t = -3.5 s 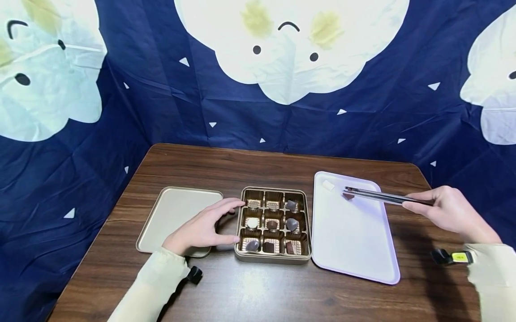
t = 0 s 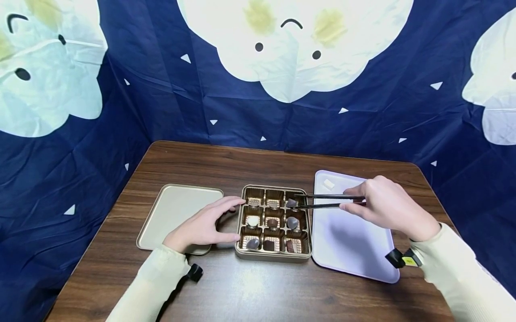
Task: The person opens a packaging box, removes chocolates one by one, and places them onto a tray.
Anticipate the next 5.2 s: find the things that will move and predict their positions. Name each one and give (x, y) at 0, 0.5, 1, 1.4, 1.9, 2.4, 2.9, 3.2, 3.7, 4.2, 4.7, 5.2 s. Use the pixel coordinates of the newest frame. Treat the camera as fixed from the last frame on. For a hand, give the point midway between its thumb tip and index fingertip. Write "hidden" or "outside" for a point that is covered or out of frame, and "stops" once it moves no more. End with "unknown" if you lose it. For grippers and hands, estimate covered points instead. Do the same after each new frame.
black metal tongs: (331, 201) (324, 201) (320, 200) (320, 200) (322, 201) (326, 203) (330, 205) (332, 207) (338, 206) (369, 199) (397, 203) (406, 209)
dark square chocolate: (291, 203) (291, 203) (291, 203) (291, 203) (291, 203) (291, 202) (292, 201) (292, 202) (296, 196) (323, 185) (353, 184) (369, 193)
right hand: (336, 203) (328, 204) (325, 207) (324, 208) (326, 207) (330, 207) (336, 210) (340, 214) (347, 212) (381, 208) (411, 213) (424, 221)

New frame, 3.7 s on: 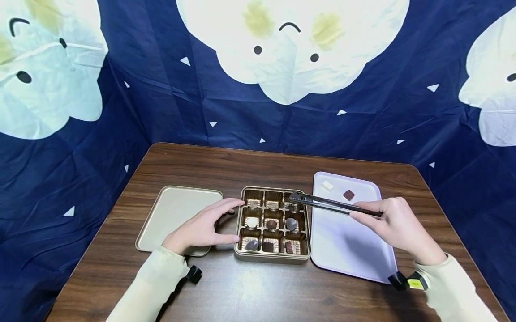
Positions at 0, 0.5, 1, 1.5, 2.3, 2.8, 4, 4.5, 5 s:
black metal tongs: (337, 207) (367, 199) (395, 204) (404, 210) (407, 216) (412, 215) (362, 202) (324, 207) (291, 215)
dark square chocolate: (295, 197) (321, 186) (351, 185) (367, 194) (367, 199) stops
right hand: (346, 213) (379, 209) (409, 213) (422, 222) (422, 227) (427, 226) (374, 212) (335, 216) (306, 220)

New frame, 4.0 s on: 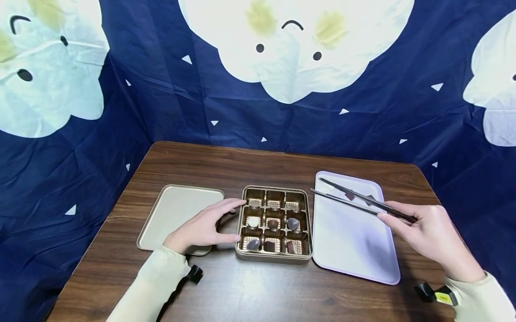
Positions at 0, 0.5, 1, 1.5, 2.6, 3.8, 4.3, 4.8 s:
black metal tongs: (364, 202) (326, 207) (292, 215) (286, 217) (276, 216) (280, 217) (286, 218) (292, 216)
right hand: (377, 213) (337, 216) (308, 220) (297, 217) (288, 221) (288, 219) (293, 221) (300, 220)

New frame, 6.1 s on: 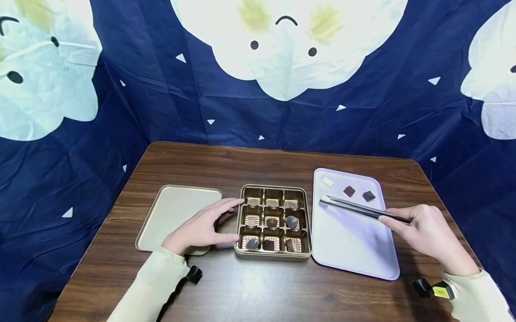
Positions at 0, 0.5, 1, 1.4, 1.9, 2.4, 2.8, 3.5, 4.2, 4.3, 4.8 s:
black metal tongs: (364, 210) (364, 213) (370, 210) (360, 208) (326, 217) (314, 218) (310, 217) (305, 217) (310, 220) (310, 220) (316, 212)
right hand: (377, 217) (375, 220) (385, 218) (373, 217) (342, 224) (324, 219) (317, 217) (311, 221) (317, 224) (317, 224) (327, 218)

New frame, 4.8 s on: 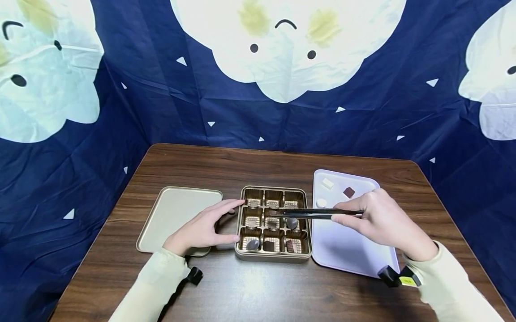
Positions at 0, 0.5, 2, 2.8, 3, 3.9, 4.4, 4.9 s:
black metal tongs: (316, 213) (354, 205) (389, 223) (384, 218) (377, 219) (342, 223) (335, 223) (328, 221)
brown heart-shaped chocolate: (272, 213) (304, 198) (345, 210) stops
right hand: (326, 219) (369, 212) (402, 230) (400, 228) (395, 228) (358, 230) (342, 224) (334, 223)

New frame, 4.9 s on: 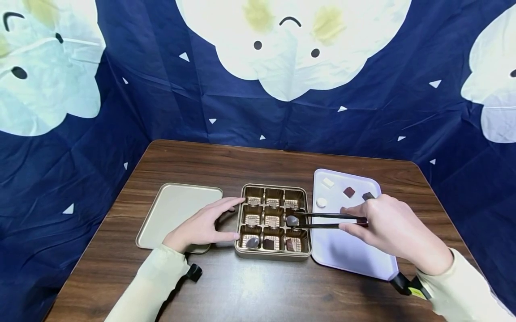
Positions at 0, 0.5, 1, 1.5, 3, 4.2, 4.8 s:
black metal tongs: (329, 221) (325, 222) (328, 222) (333, 223) (352, 220) (411, 234) (416, 240)
round dark chocolate: (292, 221) (292, 221) (292, 221) (291, 220) (302, 208) (365, 213) (367, 218)
right hand: (334, 222) (334, 228) (334, 223) (340, 227) (366, 228) (431, 245) (437, 254)

